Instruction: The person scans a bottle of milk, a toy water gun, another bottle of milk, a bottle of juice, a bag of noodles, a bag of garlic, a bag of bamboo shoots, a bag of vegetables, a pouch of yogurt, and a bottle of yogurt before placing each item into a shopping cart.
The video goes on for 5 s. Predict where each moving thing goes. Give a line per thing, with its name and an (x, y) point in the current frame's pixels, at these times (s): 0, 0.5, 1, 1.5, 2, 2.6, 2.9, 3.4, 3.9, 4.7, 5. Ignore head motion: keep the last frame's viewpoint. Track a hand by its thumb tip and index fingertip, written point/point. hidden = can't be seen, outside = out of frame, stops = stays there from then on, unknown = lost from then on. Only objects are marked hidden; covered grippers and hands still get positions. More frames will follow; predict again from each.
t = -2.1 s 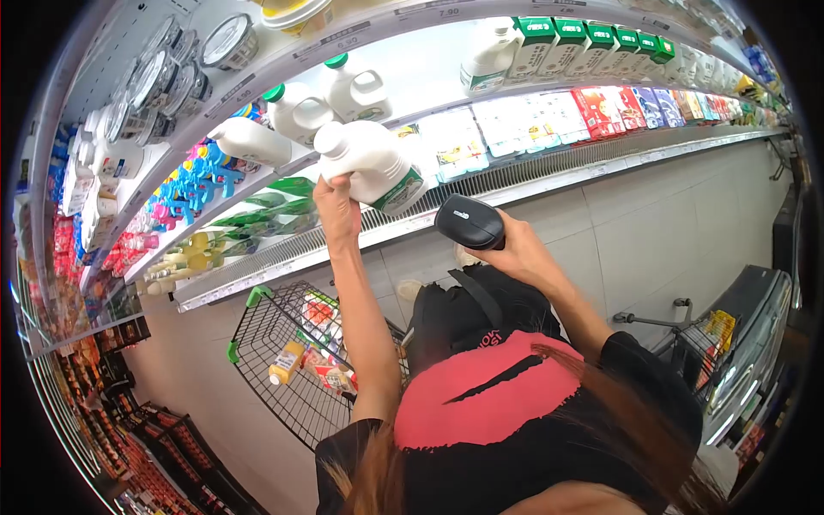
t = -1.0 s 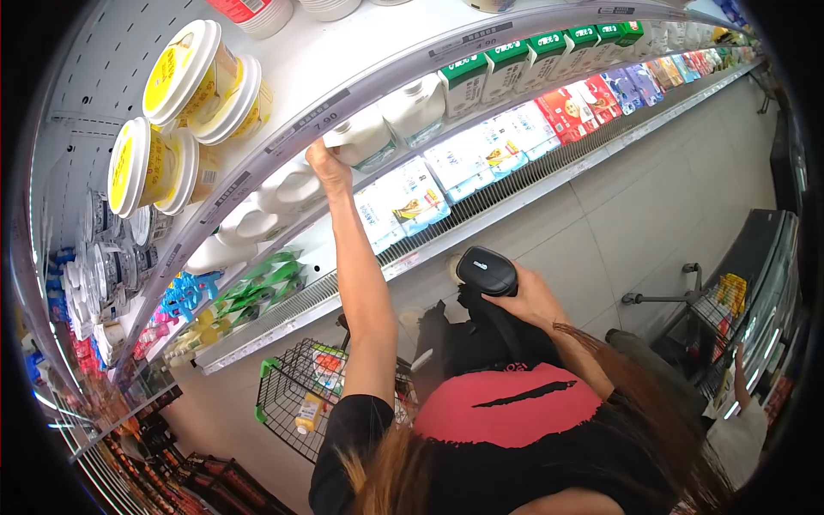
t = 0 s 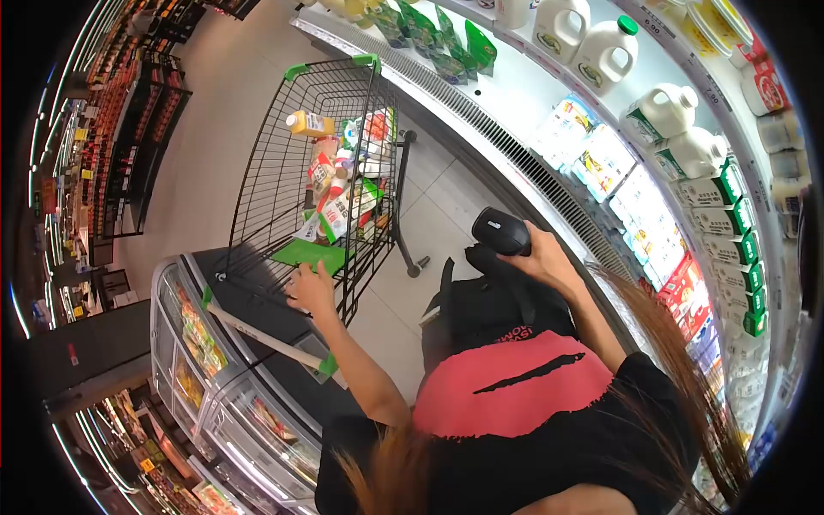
black handheld barcode scanner: (501, 232) (490, 349) (571, 383) (629, 413) (631, 453) (656, 470) (666, 471) (674, 480) (677, 494) (696, 487) (694, 492)
black wire shopping cart with green trim: (315, 193) (322, 227) (372, 261) (457, 308) (526, 381) (573, 426) (585, 442) (617, 451) (627, 465) (643, 464) (645, 468)
left hand: (321, 264)/(309, 268) (357, 312)/(345, 319) (430, 332)/(409, 325) (506, 369)/(485, 363) (556, 425)/(538, 424) (589, 468)/(581, 465) (602, 478)/(595, 475) (634, 477)/(625, 477) (651, 478)/(640, 480) (661, 474)/(649, 478) (667, 475)/(657, 478)
right hand: (503, 258)/(511, 232) (496, 371)/(505, 348) (574, 403)/(581, 378) (629, 427)/(636, 407) (630, 461)/(636, 449) (656, 476)/(660, 467) (665, 477)/(670, 466) (672, 485)/(677, 475) (674, 498)/(679, 492) (694, 491)/(698, 484) (692, 495)/(696, 489)

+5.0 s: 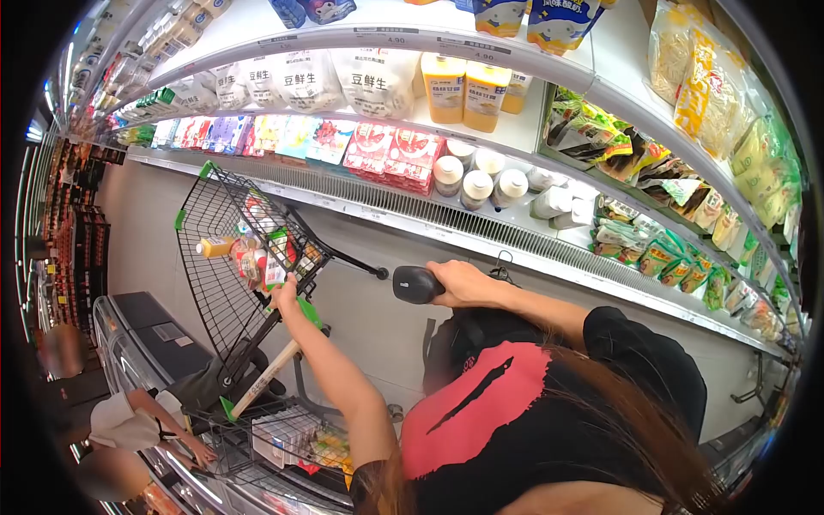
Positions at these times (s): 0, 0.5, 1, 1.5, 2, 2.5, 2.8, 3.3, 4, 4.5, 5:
black handheld barcode scanner: (416, 285) (494, 343) (543, 332) (539, 320) (542, 292) (532, 284) (534, 282) (531, 281) (587, 294) (629, 298) (640, 266)
black wire shopping cart with green trim: (245, 270) (282, 305) (336, 335) (384, 355) (404, 325) stops
yellow juice bottle with white cap: (216, 247) (216, 247) (216, 247) (216, 247) (216, 247) (314, 300) (314, 300) (309, 301) (451, 296) (519, 270) (554, 199)
left hand: (292, 272)/(279, 283) (347, 284)/(327, 297) (478, 362)/(446, 363) (549, 368)/(526, 339) (331, 313)/(319, 326) (321, 294)/(310, 310) (314, 288)/(307, 310) (309, 302)/(295, 316) (394, 315)/(390, 278) (495, 300)/(481, 240) (583, 200)/(553, 167)
right hand: (430, 300)/(431, 276) (506, 361)/(506, 337) (552, 351)/(553, 328) (542, 339)/(547, 317) (550, 305)/(552, 286) (547, 302)/(544, 279) (548, 302)/(548, 280) (543, 301)/(545, 279) (589, 320)/(587, 287) (629, 326)/(622, 299) (641, 291)/(637, 265)

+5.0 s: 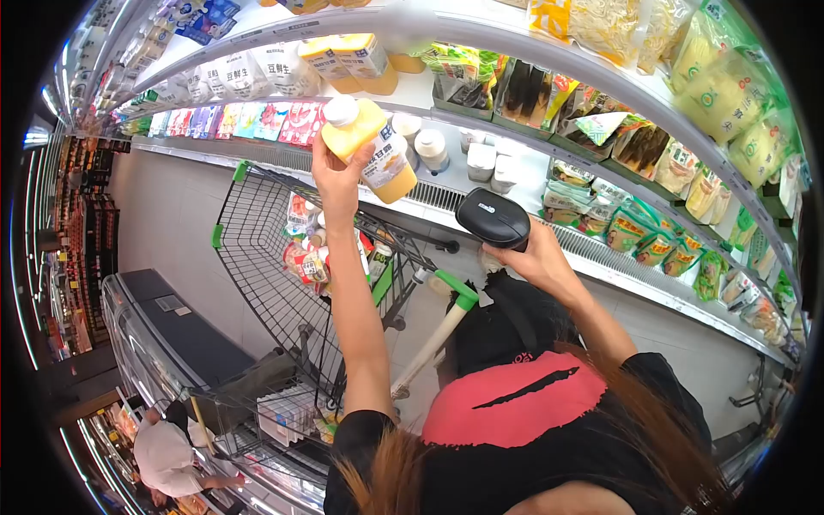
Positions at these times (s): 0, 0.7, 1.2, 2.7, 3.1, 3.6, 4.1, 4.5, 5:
black handheld barcode scanner: (493, 219) (502, 226) (507, 229) (519, 258) (519, 287) (580, 373) (640, 377) (694, 364) (713, 374)
black wire shopping cart with green trim: (315, 277) (315, 277) (315, 277) (315, 277) (321, 273) (341, 304) (389, 329) (452, 344) (521, 368)
yellow juice bottle with white cap: (369, 149) (400, 46) (395, 54) (401, 73) (401, 73) (401, 73) (401, 73) hidden hidden
left hand: (371, 145)/(342, 119) (406, 61)/(383, 37) (421, 47)/(374, 58) (426, 138)/(389, 115) (451, 341)/(433, 338) (477, 361)/(455, 358) (543, 386)/(525, 384) (599, 392)/(586, 392) (651, 394)/(641, 396)

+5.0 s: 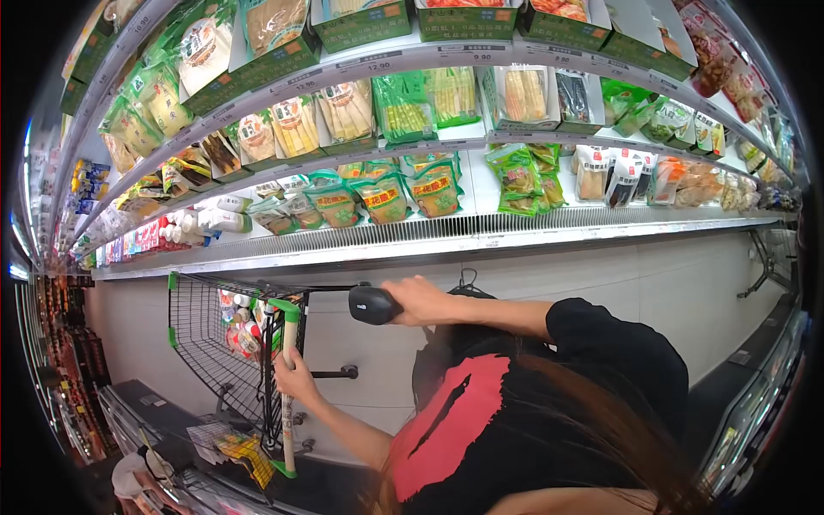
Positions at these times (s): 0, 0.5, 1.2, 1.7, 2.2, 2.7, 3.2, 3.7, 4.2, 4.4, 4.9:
black handheld barcode scanner: (373, 305) (513, 343) (644, 288) (687, 277) (718, 300) (739, 288) (751, 257) (751, 259) (749, 262) (747, 261) (742, 269)
black wire shopping cart with green trim: (238, 348) (296, 365) (433, 364) (538, 340) (620, 350) (682, 333) (705, 313) (709, 317) (691, 324) stops
green and white noodle bag: (213, 314) (213, 314) (213, 314) (213, 314) (213, 314) (213, 314) (213, 314) (213, 314) (694, 306) (670, 309) (688, 320)
left hand: (292, 348)/(284, 352) (396, 366)/(383, 373) (560, 361)/(547, 369) (636, 336)/(626, 347) (683, 329)/(675, 338) (721, 323)/(715, 331) (732, 326)/(729, 326) (737, 346)/(734, 347) (704, 315)/(697, 323) (682, 317)/(676, 319) (694, 328)/(687, 332)
right hand: (388, 320)/(385, 295) (526, 353)/(521, 331) (653, 297)/(646, 279) (693, 288)/(687, 270) (723, 305)/(718, 293) (743, 290)/(740, 282) (755, 260)/(751, 251) (755, 261)/(751, 254) (752, 263)/(749, 257) (751, 262)/(748, 255) (747, 271)/(743, 264)

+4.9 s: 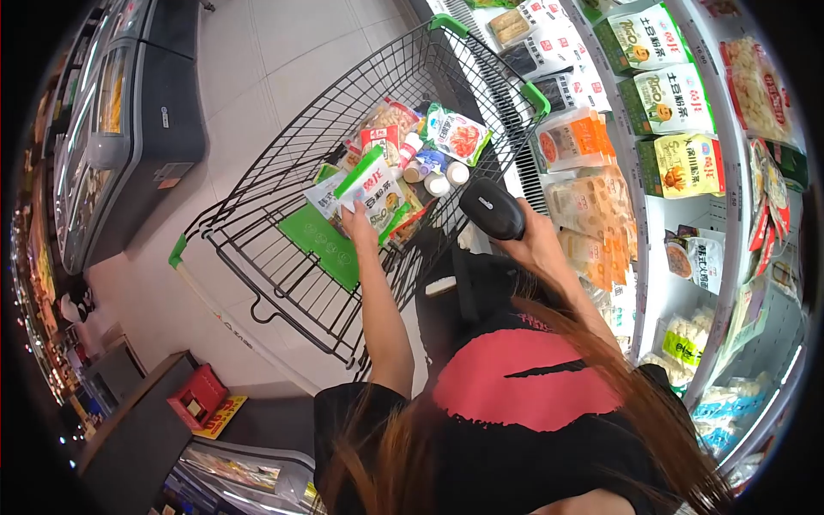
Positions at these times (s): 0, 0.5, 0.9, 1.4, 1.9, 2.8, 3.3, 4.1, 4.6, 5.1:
black handheld barcode scanner: (492, 209) (534, 224) (534, 249) (571, 230) (621, 261) (627, 265) (621, 257) (557, 217) (534, 221) (532, 228)
green and white noodle bag: (373, 194) (383, 203) (432, 182) (501, 143) (656, 113) (696, 115) (673, 109) stops
yellow and red noodle bag: hidden hidden hidden (390, 211) (390, 211) (390, 211) (390, 211) (390, 211) (392, 205) (375, 196)
left hand: (359, 199)/(350, 190) (369, 148)/(384, 154) (430, 121)/(443, 134) (488, 96)/(500, 101) (658, 73)/(657, 76) (700, 79)/(702, 78) (680, 85)/(670, 81) (373, 213)/(367, 214) (387, 198)/(382, 200) (359, 208)/(347, 197)
right hand: (495, 235)/(505, 209) (524, 253)/(536, 216) (529, 282)/(538, 248) (561, 259)/(571, 231) (611, 277)/(624, 262) (619, 276)/(627, 269) (611, 270)/(620, 263) (548, 235)/(562, 212) (527, 242)/(541, 220) (525, 250)/(538, 224)

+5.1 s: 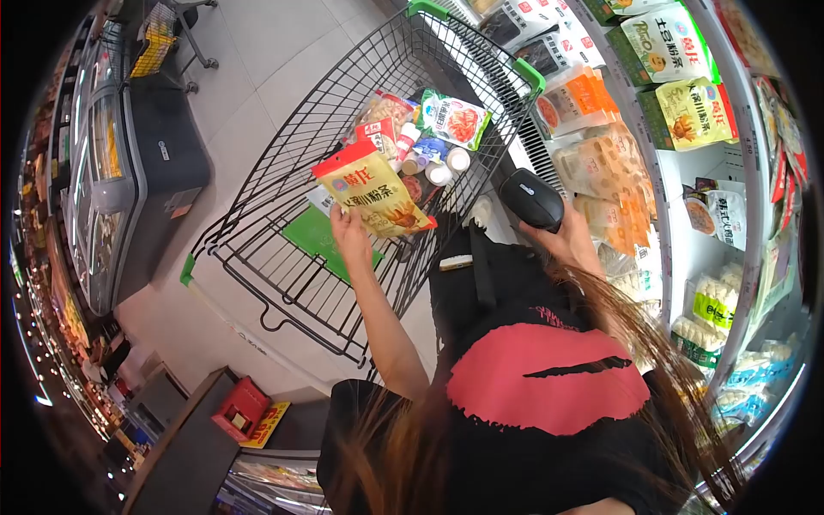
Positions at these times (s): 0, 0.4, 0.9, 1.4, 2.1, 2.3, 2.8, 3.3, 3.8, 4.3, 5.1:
black handheld barcode scanner: (532, 201) (517, 224) (548, 224) (631, 266) (639, 259) (621, 243) (551, 211) (520, 210) (519, 207) (520, 237) (562, 224)
yellow and red noodle bag: (373, 191) (393, 154) (446, 133) (672, 100) (697, 123) stops
white spicy noodle pouch: (322, 200) (322, 200) (322, 200) (322, 200) (322, 200) (322, 200) (348, 199) (350, 189) (362, 191) (352, 196) (434, 176)
left hand: (355, 206)/(342, 196) (405, 126)/(425, 113) (454, 113)/(475, 105) (685, 77)/(686, 81) (686, 123)/(685, 108) (608, 134)/(610, 124) (355, 211)/(354, 219) (348, 200)/(348, 205) (338, 223)/(342, 217) (373, 147)/(378, 155) (476, 153)/(503, 156)
right hand: (527, 226)/(539, 196) (509, 259)/(519, 214) (537, 253)/(554, 217) (618, 281)/(629, 267) (627, 271)/(638, 259) (611, 259)/(622, 242) (546, 234)/(557, 205) (514, 232)/(527, 202) (514, 231)/(527, 205) (517, 271)/(527, 231) (548, 253)/(565, 217)

